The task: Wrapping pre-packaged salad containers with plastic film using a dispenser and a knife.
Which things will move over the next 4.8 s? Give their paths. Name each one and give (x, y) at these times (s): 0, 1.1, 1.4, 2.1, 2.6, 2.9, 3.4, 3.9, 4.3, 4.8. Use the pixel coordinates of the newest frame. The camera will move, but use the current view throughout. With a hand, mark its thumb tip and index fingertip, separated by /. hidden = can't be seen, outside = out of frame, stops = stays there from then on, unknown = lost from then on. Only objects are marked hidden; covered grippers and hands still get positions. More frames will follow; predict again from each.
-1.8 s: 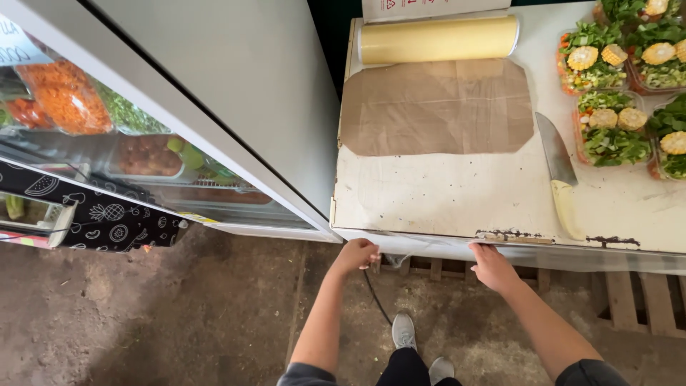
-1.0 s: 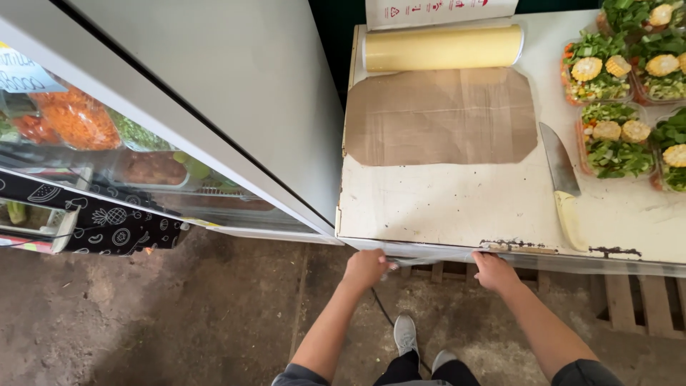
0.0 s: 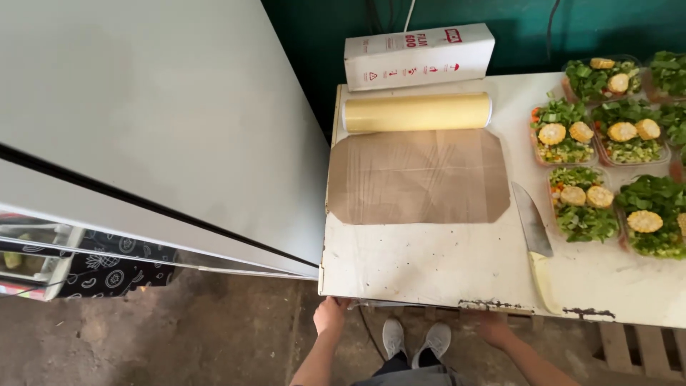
kitchen knife with cream handle: (537, 249) (544, 248) (470, 260) (443, 294) stops
clear salad container with corn slices: (583, 204) (583, 204) (583, 204) (583, 204) (583, 204) (583, 204) (583, 204) (578, 194) (567, 207) (442, 191)
sheet of clear plastic film: (416, 247) (413, 261) (413, 262) (418, 248) stops
left hand: (350, 298)/(337, 304) (353, 302)/(350, 305) (355, 301)/(351, 302) (349, 322)/(342, 318) (335, 297)/(330, 296) (364, 252)/(358, 240) (520, 164)/(513, 164) (527, 163)/(516, 171) (513, 191)/(515, 188) (401, 200)/(399, 194)
right hand: (473, 329)/(465, 309) (532, 277)/(561, 269) (486, 298)/(496, 283) (465, 340)/(453, 316) (488, 334)/(461, 314) (502, 344)/(495, 333) (585, 246)/(584, 244) (597, 230)/(595, 223) (604, 237)/(599, 225) (485, 183)/(473, 181)

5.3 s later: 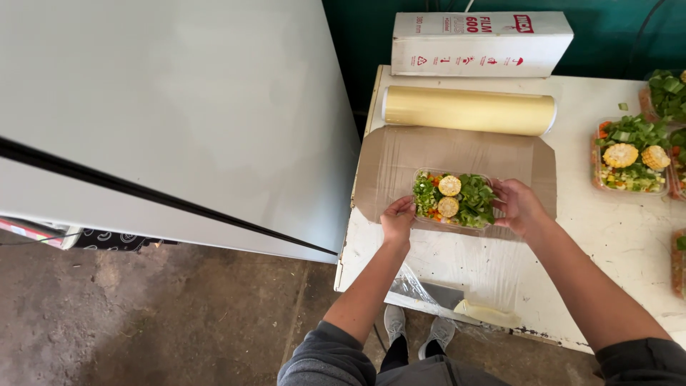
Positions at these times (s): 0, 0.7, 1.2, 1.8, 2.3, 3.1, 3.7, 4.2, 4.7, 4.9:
kitchen knife with cream handle: (457, 303) (457, 303) (448, 291) (483, 285) (583, 284) stops
sheet of clear plastic film: (456, 247) (456, 247) (440, 233) (442, 234) (449, 237) (450, 283) (464, 192) (458, 170) (453, 185) (453, 186)
left hand: (415, 206)/(412, 197) (410, 248)/(406, 229) (388, 285)/(392, 277) (374, 318)/(383, 311) (371, 322)/(382, 314) (370, 324)/(369, 316) (391, 168)/(387, 167) (413, 124)/(402, 109) (409, 144)/(397, 126) (405, 149)/(395, 133)
right hand: (501, 183)/(487, 181) (478, 262)/(481, 251) (480, 313)/(477, 289) (509, 317)/(513, 301) (564, 328)/(584, 328) (531, 340)/(539, 366) (634, 188)/(614, 209) (537, 137)/(529, 139) (515, 145)/(512, 145) (521, 141)/(515, 147)

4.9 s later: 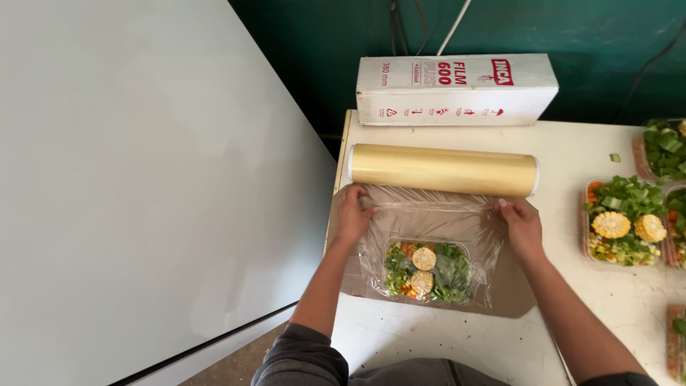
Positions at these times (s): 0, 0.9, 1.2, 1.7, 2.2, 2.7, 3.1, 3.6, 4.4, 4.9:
kitchen knife with cream handle: (564, 367) (564, 367) (564, 367) (568, 361) (571, 355) (575, 350) (584, 346) (598, 340) (382, 207) (481, 218)
left hand: (376, 209)/(364, 192) (464, 246)/(468, 231) (427, 214)/(434, 218) (374, 205)/(390, 209) (406, 200)/(418, 209) (377, 215)/(380, 209) (380, 238)/(384, 223) stops
right hand: (503, 203)/(497, 207) (499, 279)/(502, 291) (514, 266)/(520, 264) (484, 213)/(465, 215) (467, 208)/(452, 213) (557, 360)/(601, 350) unknown

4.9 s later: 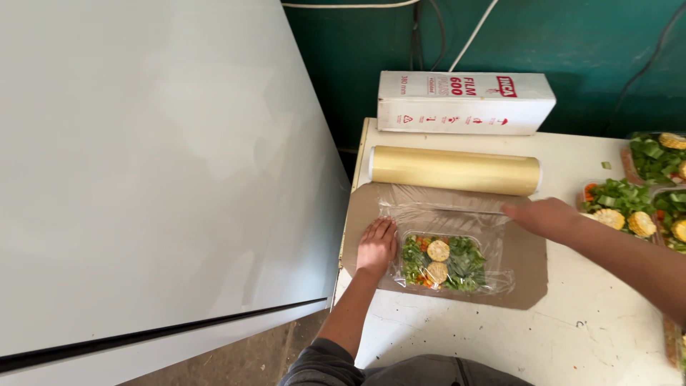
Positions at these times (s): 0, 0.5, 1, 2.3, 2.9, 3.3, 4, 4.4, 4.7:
kitchen knife with cream handle: (493, 212) (606, 286) (607, 337) stops
clear salad container with corn slices: (443, 263) (443, 263) (443, 263) (474, 252) (476, 243) (477, 266) (469, 264) stops
sheet of clear plastic film: (446, 252) (446, 252) (448, 257) (472, 244) (473, 233) (474, 248) stops
left hand: (394, 235)/(394, 223) (393, 235)/(395, 224) (454, 224)/(455, 225) (465, 205)/(465, 213) (455, 204)/(466, 209) (452, 235)/(464, 221) (445, 236)/(453, 221) (445, 234)/(452, 219) (446, 243)/(452, 221)
right hand: (507, 212)/(517, 216) (622, 315)/(624, 303) (532, 331)/(540, 317) (485, 277)/(479, 258) (526, 258)/(512, 240) (512, 196)/(497, 204) (516, 171)/(528, 193) (496, 180)/(500, 184) (508, 168)/(515, 170)

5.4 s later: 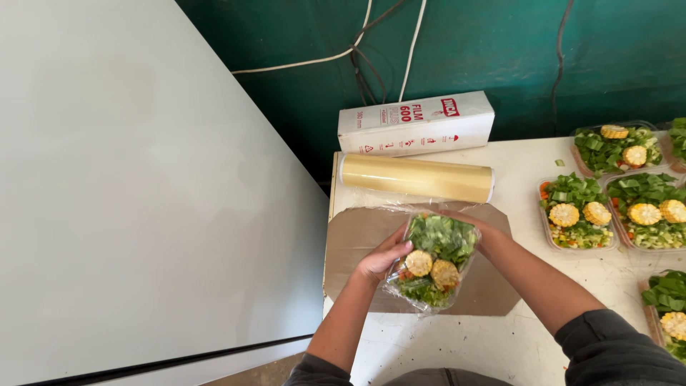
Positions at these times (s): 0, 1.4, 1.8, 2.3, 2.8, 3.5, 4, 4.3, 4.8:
clear salad container with corn slices: (434, 259) (452, 222) (411, 228) (412, 264) (412, 269) (408, 264) (409, 260) (413, 257) (413, 253)
sheet of clear plastic film: (434, 257) (441, 220) (410, 221) (411, 253) stops
left hand: (412, 246)/(421, 220) (367, 193)/(379, 195) (368, 229)/(406, 215) (375, 242)/(406, 237) (380, 247)/(411, 244) (385, 240)/(409, 238) (390, 242)/(410, 233) (392, 240)/(412, 234) (390, 219)/(410, 223)
right hand: (429, 220)/(423, 221) (497, 207)/(476, 206) (455, 252)/(430, 236) (405, 195)/(398, 184) (416, 163)/(421, 159) (411, 177)/(414, 186) (406, 177)/(412, 175) (401, 205)/(405, 208) (416, 212)/(406, 214)

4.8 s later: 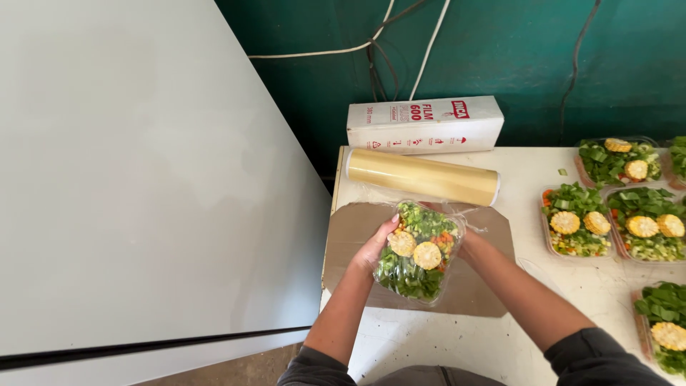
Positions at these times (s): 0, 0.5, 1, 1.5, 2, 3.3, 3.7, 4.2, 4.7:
kitchen knife with cream handle: (544, 281) (544, 281) (574, 318) (534, 286) (503, 270) stops
clear salad container with corn slices: (418, 251) (463, 239) (471, 225) (512, 222) (585, 295) (573, 291) stops
yellowish roll of plastic film: (422, 177) (422, 177) (422, 177) (422, 177) (422, 177) (417, 176) (415, 176) (414, 158) (406, 159)
sheet of clear plastic film: (418, 251) (463, 239) (471, 225) (512, 222) (585, 295) (573, 291) stops
left hand: (397, 216)/(414, 222) (425, 200)/(444, 207) (426, 190)/(451, 193) (457, 190)/(478, 194) (532, 253)/(541, 263) (363, 206)/(355, 206) (364, 196)/(349, 195) (354, 165)/(358, 171) (331, 103)/(342, 108)
right hand: (422, 212)/(411, 213) (496, 214)/(471, 209) (540, 336)/(580, 326) (509, 298)/(529, 301) (619, 337)/(601, 322) (470, 224)/(485, 226) (450, 213)/(464, 220) (472, 169)/(469, 173) (497, 90)/(491, 97)

